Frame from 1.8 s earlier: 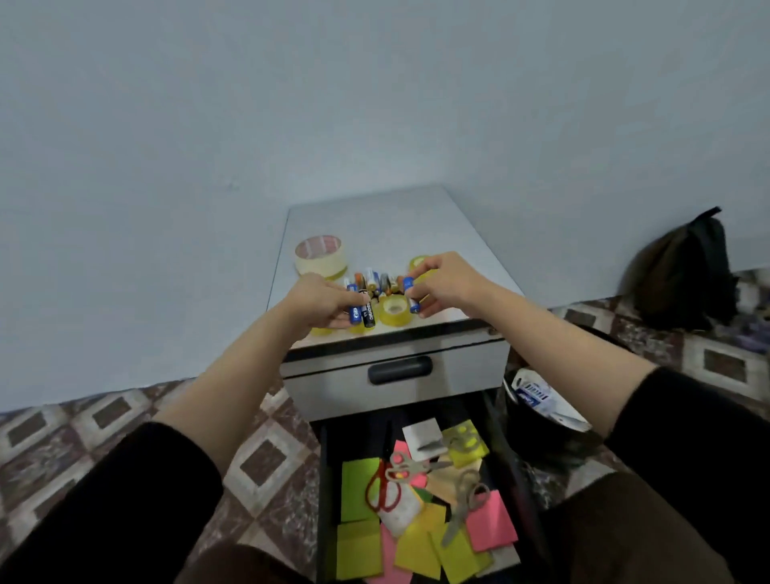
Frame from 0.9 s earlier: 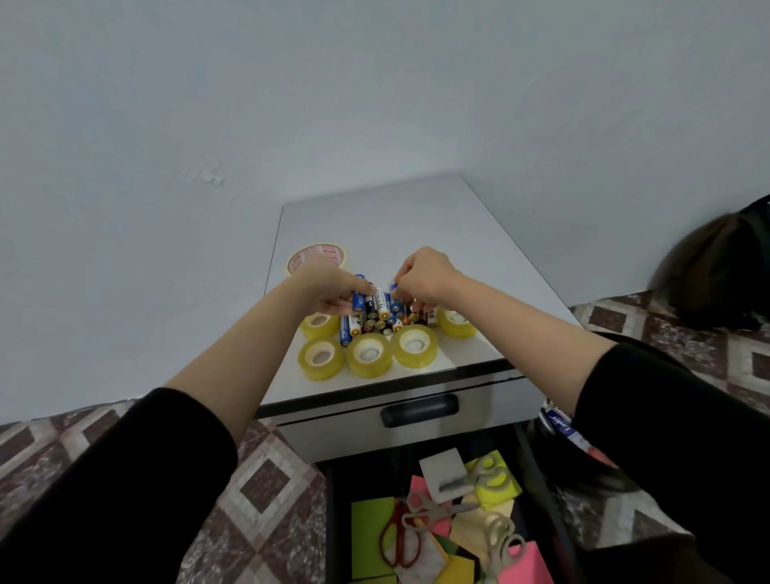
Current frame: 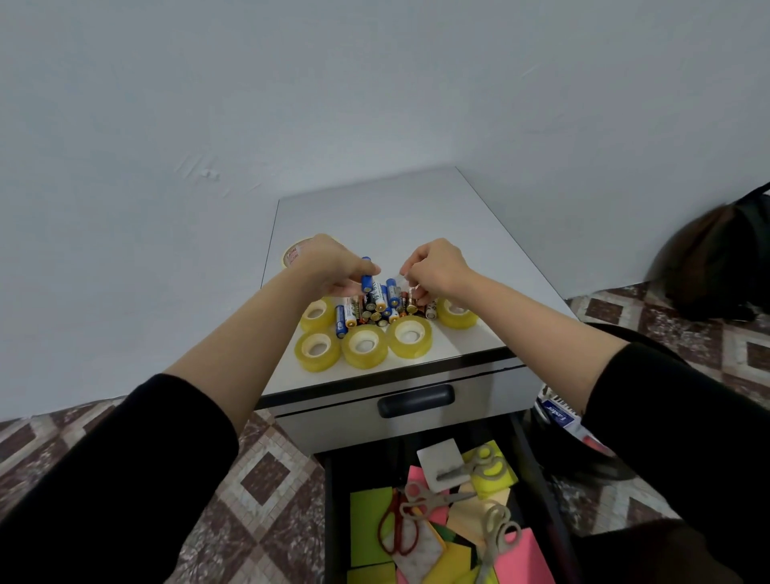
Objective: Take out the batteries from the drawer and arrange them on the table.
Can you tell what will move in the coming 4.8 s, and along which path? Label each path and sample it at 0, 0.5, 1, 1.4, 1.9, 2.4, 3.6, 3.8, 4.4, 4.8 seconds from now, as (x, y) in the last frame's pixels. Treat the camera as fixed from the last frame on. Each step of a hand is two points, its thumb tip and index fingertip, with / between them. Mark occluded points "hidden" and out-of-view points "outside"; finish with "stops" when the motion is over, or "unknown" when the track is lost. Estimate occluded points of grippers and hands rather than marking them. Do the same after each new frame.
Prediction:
blue battery: (367, 281) (404, 283) (421, 289) (436, 276) (436, 276) (436, 257) (437, 288) (436, 291) (429, 291) (429, 291)
left hand: (379, 268)/(360, 270) (405, 274)/(392, 273) (414, 279)/(398, 281) (403, 263)/(401, 263) (417, 270)/(399, 287) (415, 269)/(402, 275) (431, 291)/(410, 299) (424, 289)/(410, 300) (395, 272)/(394, 286) (445, 433)/(445, 445)
right hand: (419, 273)/(405, 277) (426, 281)/(418, 283) (428, 281)/(420, 285) (435, 299)/(451, 287) (442, 323)/(453, 282) (445, 320)/(454, 281) (443, 317)/(451, 279) (443, 317)/(451, 278) (460, 320)/(473, 268) (487, 409)/(482, 416)

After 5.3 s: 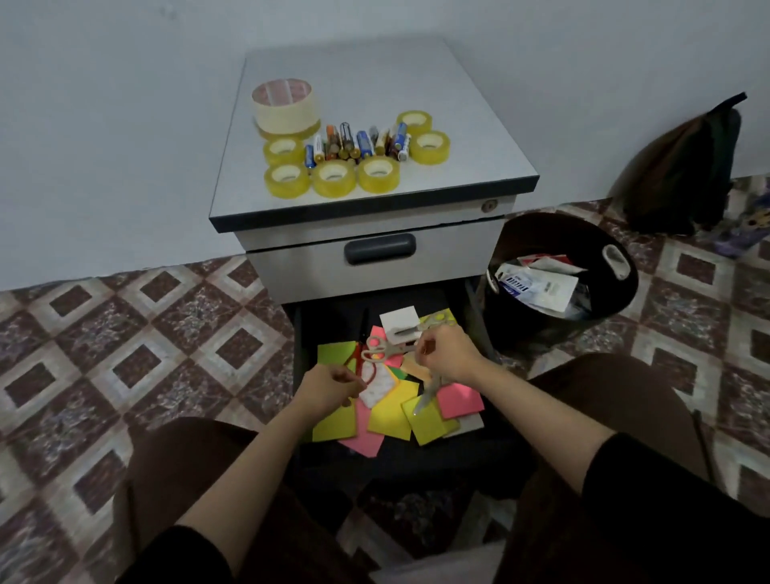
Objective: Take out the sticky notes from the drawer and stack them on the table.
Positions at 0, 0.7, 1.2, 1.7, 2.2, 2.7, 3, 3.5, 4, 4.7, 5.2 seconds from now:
white-backed rectangular sticky note pad: (469, 424) (469, 424) (445, 439) (437, 411) (455, 371) (432, 367) (435, 370) (433, 360) (467, 300) (527, 89) (481, 153)
pink rectangular sticky note pad: (365, 436) (365, 436) (365, 436) (365, 436) (365, 436) (368, 425) (371, 420) (374, 368) (384, 315) (417, 171) (406, 118)
left hand: (361, 382)/(361, 390) (357, 396)/(361, 398) (349, 392)/(353, 396) (346, 394)/(353, 394) (356, 405)/(356, 404) (368, 397)/(369, 396) (374, 411)/(370, 408) (358, 364)/(354, 362) (349, 306)/(359, 306) (365, 173)/(374, 178) (357, 122)/(367, 121)
right hand: (424, 352)/(419, 360) (460, 375)/(464, 378) (438, 400)/(449, 406) (431, 398)/(439, 393) (459, 353)/(463, 355) (446, 354)/(450, 335) (442, 355)/(448, 361) (455, 353)/(450, 337) (495, 296)/(492, 294) (551, 108)/(543, 100) (474, 197)/(473, 182)

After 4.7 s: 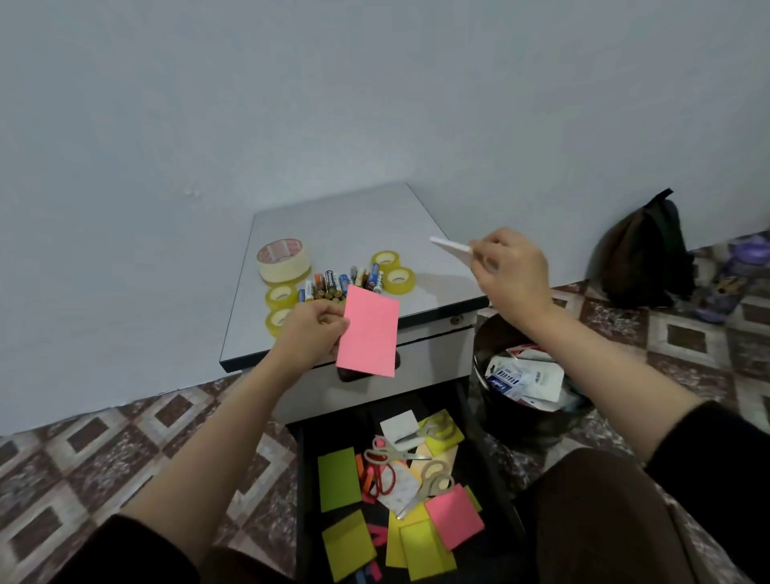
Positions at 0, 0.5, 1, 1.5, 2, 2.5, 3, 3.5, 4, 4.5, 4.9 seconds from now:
white-backed rectangular sticky note pad: (455, 247) (437, 284) (460, 277) (451, 287) (459, 285) (456, 299) (455, 305) (470, 300) (472, 298) hidden hidden
pink rectangular sticky note pad: (368, 331) (359, 295) (365, 299) (373, 301) (403, 282) (455, 278) (450, 290) stops
left hand: (341, 318)/(348, 321) (333, 279)/(341, 276) (341, 280)/(348, 277) (351, 282)/(356, 278) (381, 260)/(392, 258) (440, 255)/(447, 255) (466, 275)/(452, 260) (456, 308)/(465, 254) (458, 306)/(459, 259) (431, 414)/(429, 388) (341, 506)/(336, 489)
right hand: (476, 257)/(470, 251) (438, 317)/(435, 307) (457, 299)/(451, 293) (441, 307)/(472, 279) (451, 293)/(473, 275) (464, 302)/(479, 279) (465, 299)/(481, 277) (467, 301)/(479, 277) (464, 304)/(485, 280) (441, 399)/(443, 404) (396, 479)/(397, 475)

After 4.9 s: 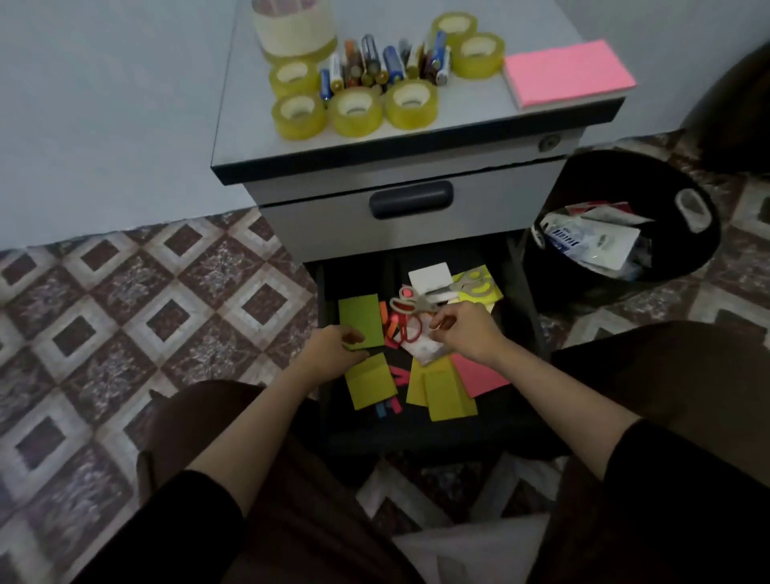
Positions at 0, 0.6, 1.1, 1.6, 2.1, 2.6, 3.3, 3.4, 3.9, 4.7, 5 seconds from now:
green rectangular sticky note pad: (360, 319) (360, 319) (360, 313) (364, 318) (367, 318) (382, 318) (394, 295) (412, 275) (514, 79) (571, 59) (574, 60)
yellow rectangular sticky note pad: (419, 380) (419, 380) (415, 381) (443, 354) (485, 295) (443, 297) (478, 264) (497, 241) (662, 13) (702, 26) (696, 29)
left hand: (368, 352)/(361, 335) (384, 364)/(377, 345) (372, 325)/(369, 310) (386, 341)/(380, 314) (373, 337)/(340, 313) (376, 317)/(367, 326) (387, 290)/(383, 282) (390, 273)/(390, 264) (445, 81)/(461, 47) (518, 55)/(520, 50) (521, 56)/(519, 44)
right hand: (430, 332)/(430, 328) (457, 368)/(450, 353) (446, 370)/(453, 373) (462, 350)/(464, 344) (500, 273)/(503, 279) (460, 302)/(459, 292) (504, 271)/(506, 235) (525, 245)/(529, 207) (698, 40)/outside (740, 51)/(721, 35) (737, 49)/(721, 34)

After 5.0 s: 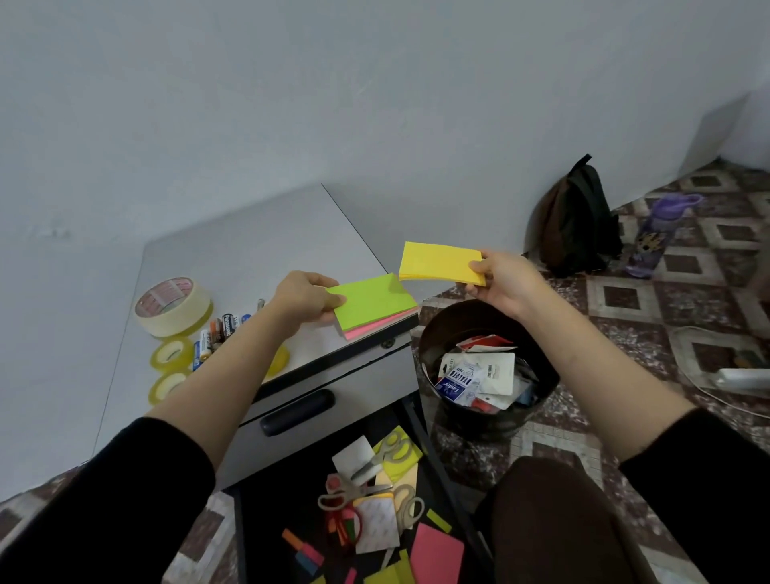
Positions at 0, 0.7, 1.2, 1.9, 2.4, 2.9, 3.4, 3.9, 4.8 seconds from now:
green rectangular sticky note pad: (372, 301) (377, 321) stops
yellow rectangular sticky note pad: (442, 264) (367, 296) (375, 307) stops
peach sticky note pad: (369, 495) (369, 495) (369, 495) (369, 495) (369, 495) (369, 495) (369, 495) (359, 485) (344, 478)
beige scissors: (348, 494) (348, 494) (348, 494) (348, 494) (348, 494) (356, 494) (351, 544) (344, 560) (344, 560)
small gray scissors: (384, 453) (384, 453) (384, 453) (384, 453) (378, 454) (379, 461) (382, 501) (367, 524) (367, 524)
red-handled scissors: (343, 523) (343, 523) (343, 523) (343, 523) (343, 523) (351, 525) (329, 533) (325, 537) (315, 550)
left hand: (340, 300)/(339, 290) (291, 300)/(294, 299) (271, 308)/(276, 310) (297, 562)/(302, 565) (331, 534)/(330, 515) (346, 506)/(339, 470) (326, 532)/(325, 531) (321, 538)/(330, 535) (297, 559)/(300, 562)
right hand: (470, 269)/(463, 256) (390, 280)/(387, 268) (406, 267)/(402, 265) (388, 469)/(383, 467) (384, 454)/(384, 431) (389, 457)/(385, 433) (407, 477)/(406, 475) (389, 475)/(396, 485) (372, 468)/(375, 470)

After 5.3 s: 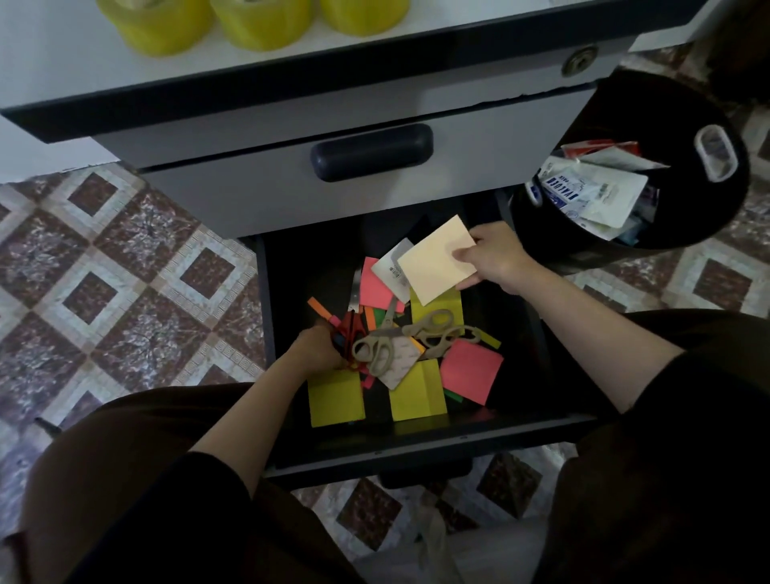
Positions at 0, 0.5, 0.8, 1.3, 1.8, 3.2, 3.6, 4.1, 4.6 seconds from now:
peach sticky note pad: (438, 259) (453, 236) (446, 232) (449, 233) (449, 234) (703, 264) hidden outside outside
yellow square sticky note pad: (417, 391) (417, 391) (417, 391) (417, 391) (420, 391) (346, 322) outside outside outside
beige scissors: (378, 344) (390, 335) (397, 329) (375, 337) (351, 346) stops
small gray scissors: (422, 328) (422, 328) (422, 337) (434, 330) (382, 316) stops
left hand: (350, 363)/(333, 333) (405, 331)/(409, 300) (398, 350)/(398, 346) (423, 340)/(417, 342) (407, 401)/(414, 340) (336, 289)/(301, 299) outside outside outside
right hand: (454, 253)/(452, 246) (467, 232)/(470, 234) (459, 230)/(461, 230) (461, 229)/(462, 224) (460, 231)/(459, 230) (580, 147)/(606, 163) unknown

